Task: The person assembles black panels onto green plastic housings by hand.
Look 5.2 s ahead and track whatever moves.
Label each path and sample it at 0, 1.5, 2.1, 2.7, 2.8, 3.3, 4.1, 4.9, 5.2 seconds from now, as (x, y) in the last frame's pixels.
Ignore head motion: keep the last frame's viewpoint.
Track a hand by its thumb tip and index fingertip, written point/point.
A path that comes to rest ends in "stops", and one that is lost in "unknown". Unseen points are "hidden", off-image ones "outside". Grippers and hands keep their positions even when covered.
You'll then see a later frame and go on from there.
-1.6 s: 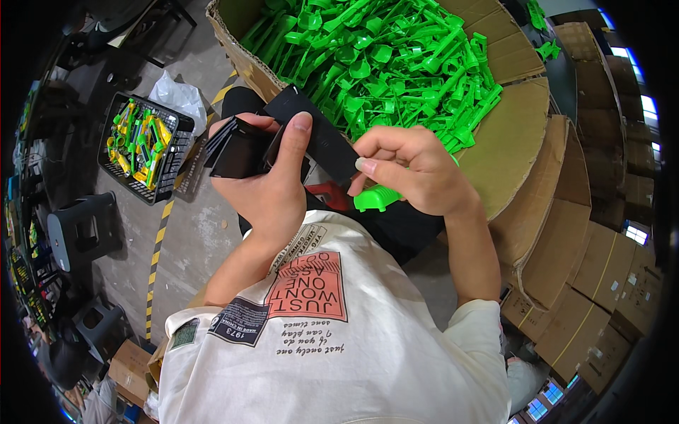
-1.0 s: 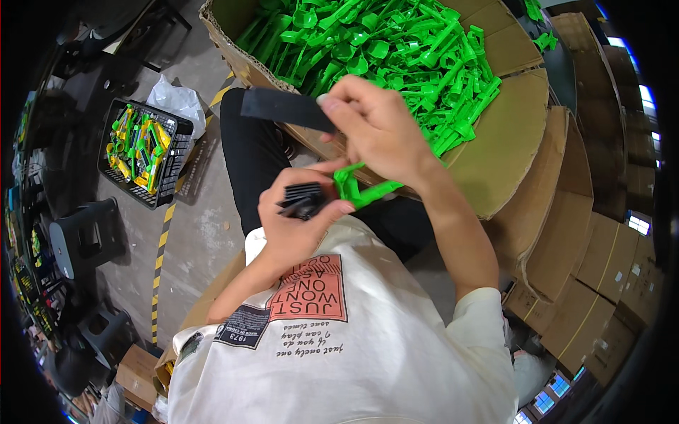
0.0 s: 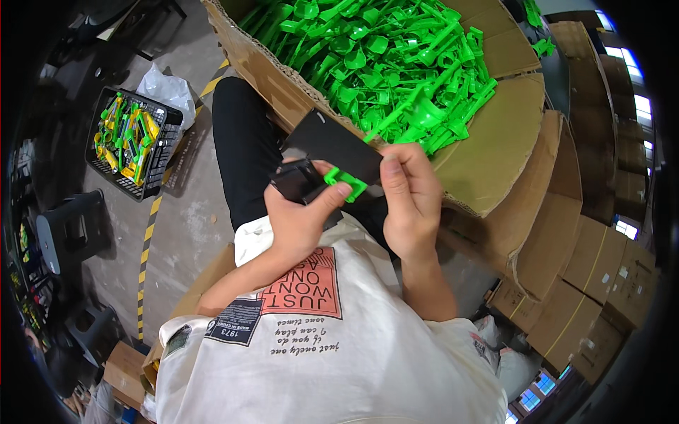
stack of black panels: (298, 182) (294, 166) (296, 166) (291, 165) (291, 165) (302, 197) (291, 155) stops
black rectangular panel: (337, 151) (388, 147) (380, 158) (381, 143) (377, 142) (393, 150) (398, 153) (386, 148) (389, 140)
green plastic housing: (377, 135) (365, 143) (371, 140) (371, 146) (368, 145) (375, 153) (384, 143) stops
left hand: (347, 187)/(328, 175) (329, 159)/(323, 158) (326, 156)/(326, 158) (325, 156)/(325, 155) (325, 157)/(325, 154) (334, 203)/(326, 196) (332, 159)/(313, 150) (332, 160)/(310, 149) (332, 155)/(311, 144)
right hand: (391, 158)/(381, 163) (390, 140)/(419, 115) (384, 157)/(408, 157) (392, 137)/(414, 137) (390, 137)/(411, 137) (407, 140)/(423, 140) (414, 149)/(436, 154) (396, 143)/(415, 146) (408, 123)/(422, 131)

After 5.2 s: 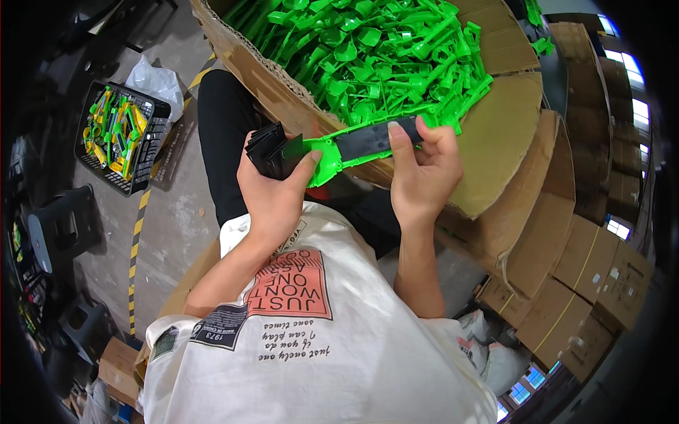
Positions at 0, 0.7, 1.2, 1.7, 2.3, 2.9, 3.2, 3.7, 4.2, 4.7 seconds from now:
stack of black panels: (273, 152) (269, 147) (271, 150) (247, 154) (232, 169) (253, 157) (244, 163) (266, 177) (303, 173) (286, 189)
black rectangular panel: (376, 139) (372, 143) (371, 150) (374, 169) (388, 200) (395, 205) (391, 206) (398, 207) hidden hidden
green plastic housing: (367, 141) (366, 146) (365, 153) (370, 171) (385, 201) (393, 206) (387, 207) (389, 209) (516, 252) hidden
left hand: (315, 153)/(294, 142) (310, 153)/(287, 140) (309, 155)/(288, 140) (295, 168)/(271, 141) (288, 180)/(250, 139) (296, 181)/(274, 145) (292, 182)/(267, 146) (319, 194)/(293, 164) (318, 175)/(322, 157) (318, 200)/(307, 169)
right hand: (396, 121)/(411, 129) (412, 130)/(430, 120) (386, 143)/(391, 130) (450, 153)/(408, 137) (487, 215)/(433, 180) (504, 208)/(435, 176) (475, 196)/(432, 181) (420, 206)/(425, 189) (549, 224)/(556, 233) (389, 128)/(380, 119)

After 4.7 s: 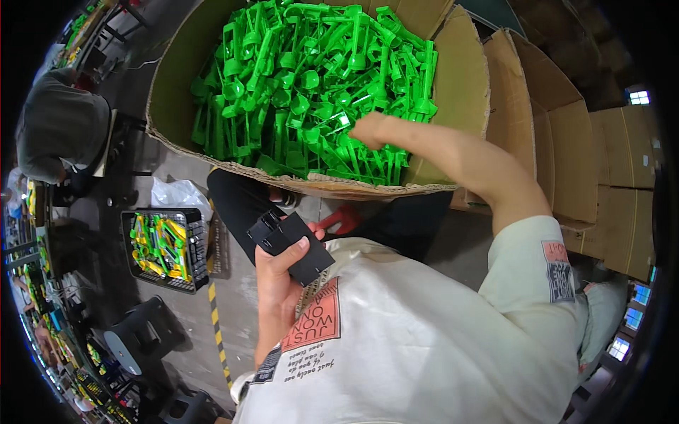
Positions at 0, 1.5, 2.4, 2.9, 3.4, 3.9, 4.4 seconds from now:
stack of black panels: (284, 242) (253, 219) (277, 215) (278, 214) (273, 216) (273, 217) (268, 219)
black rectangular panel: hidden (329, 191) (376, 154) (336, 184) (341, 172) (344, 178) (339, 184)
green plastic housing: hidden (367, 210) (346, 176) (343, 176) (338, 177) (338, 183) (335, 187)
left hand: (309, 239)/(296, 220) (295, 215)/(281, 204) (307, 203)/(299, 204) (308, 203)/(302, 205) (302, 204)/(295, 205) (302, 209)/(292, 204) (297, 210)/(286, 208)
right hand: (372, 143)/(362, 139) (340, 155)/(352, 164) (391, 149)/(406, 140) (347, 176)/(358, 169) (360, 158)/(369, 154) (368, 151)/(382, 124) (348, 180)/(353, 164)

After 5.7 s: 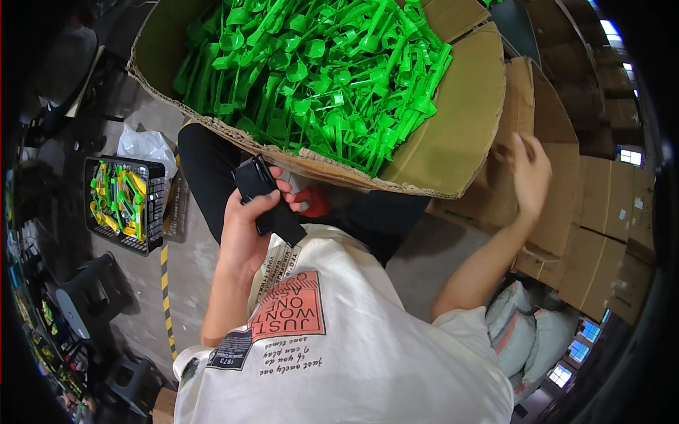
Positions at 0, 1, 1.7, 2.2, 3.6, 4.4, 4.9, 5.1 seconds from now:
stack of black panels: (261, 191) (266, 241) (257, 195) (268, 206) (257, 188) (250, 183) stops
black rectangular panel: hidden hidden (293, 214) (305, 146) (346, 166) (344, 176) stops
green plastic housing: hidden hidden (352, 228) (345, 189) (343, 169) (339, 178) stops
left hand: (276, 188)/(279, 172) (290, 248)/(282, 225) (292, 199)/(278, 183) (317, 213)/(301, 195) (299, 189)/(280, 180) (292, 187)/(275, 180) stops
right hand: (517, 138)/(517, 133) (313, 90)/(321, 90) (297, 208)/(315, 180) (317, 119)/(309, 124) (372, 156)/(381, 150) (369, 167)/(404, 164) stops

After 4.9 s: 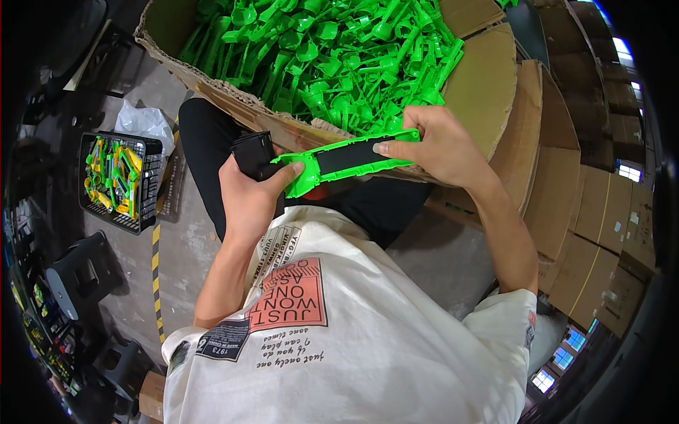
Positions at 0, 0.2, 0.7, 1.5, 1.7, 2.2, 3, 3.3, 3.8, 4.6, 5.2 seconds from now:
stack of black panels: (256, 156) (256, 156) (256, 157) (237, 158) (229, 160) (273, 175) (278, 226) (258, 204) (236, 179) (203, 150) (163, 145)
black rectangular panel: (355, 156) (356, 156) (363, 152) (370, 171) (371, 178) hidden hidden hidden hidden hidden hidden
green plastic housing: (349, 159) (349, 159) (356, 156) (365, 173) (366, 179) (558, 185) hidden hidden hidden hidden hidden
green plastic housing: hidden hidden hidden hidden hidden hidden hidden hidden (302, 93) (311, 111) (473, 19)
black rectangular panel: hidden hidden hidden hidden hidden hidden hidden hidden (267, 197) (249, 157) (200, 144)
left hand: (301, 165)/(282, 158) (299, 164)/(282, 159) (303, 167)/(285, 158) (289, 175)/(265, 156) (284, 174)/(257, 155) (307, 172)/(294, 167) (308, 232)/(295, 216) (290, 204)/(275, 192) (254, 176)/(255, 170) (241, 142)/(224, 134) (191, 133)/(179, 129)
right hand: (382, 150)/(419, 146) (384, 149)/(417, 146) (376, 151)/(392, 142) (461, 146)/(406, 139) (468, 160)/(409, 142) (567, 180)/(567, 183) (326, 114)/(322, 116) (312, 119)/(312, 116) (317, 100)/(313, 96) (307, 90)/(317, 91) (465, 10)/(464, 14)

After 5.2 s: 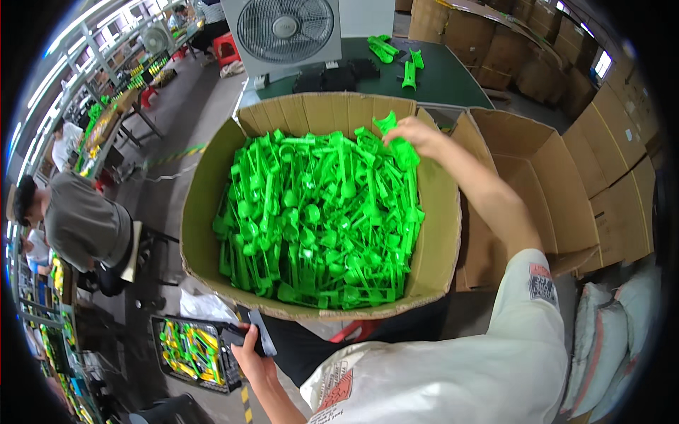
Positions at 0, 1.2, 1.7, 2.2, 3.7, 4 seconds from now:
stack of black panels: (238, 337) (248, 334) (248, 335) (251, 337) (293, 340) (293, 340)
green plastic housing: hidden hidden hidden (310, 267) (337, 310) (337, 309)
black rectangular panel: (262, 333) (267, 328) (263, 327) (280, 330) (341, 304) (337, 313)
left hand: (253, 328)/(244, 326) (255, 325)/(249, 323) (256, 326)/(252, 325) (271, 327)/(258, 325) (320, 329)/(314, 331) (321, 328)/(316, 331)
right hand: (386, 138)/(388, 141) (356, 268)/(357, 259) (353, 291)/(341, 281) (296, 257)/(296, 269) (341, 304)/(352, 278) (341, 307)/(350, 297)

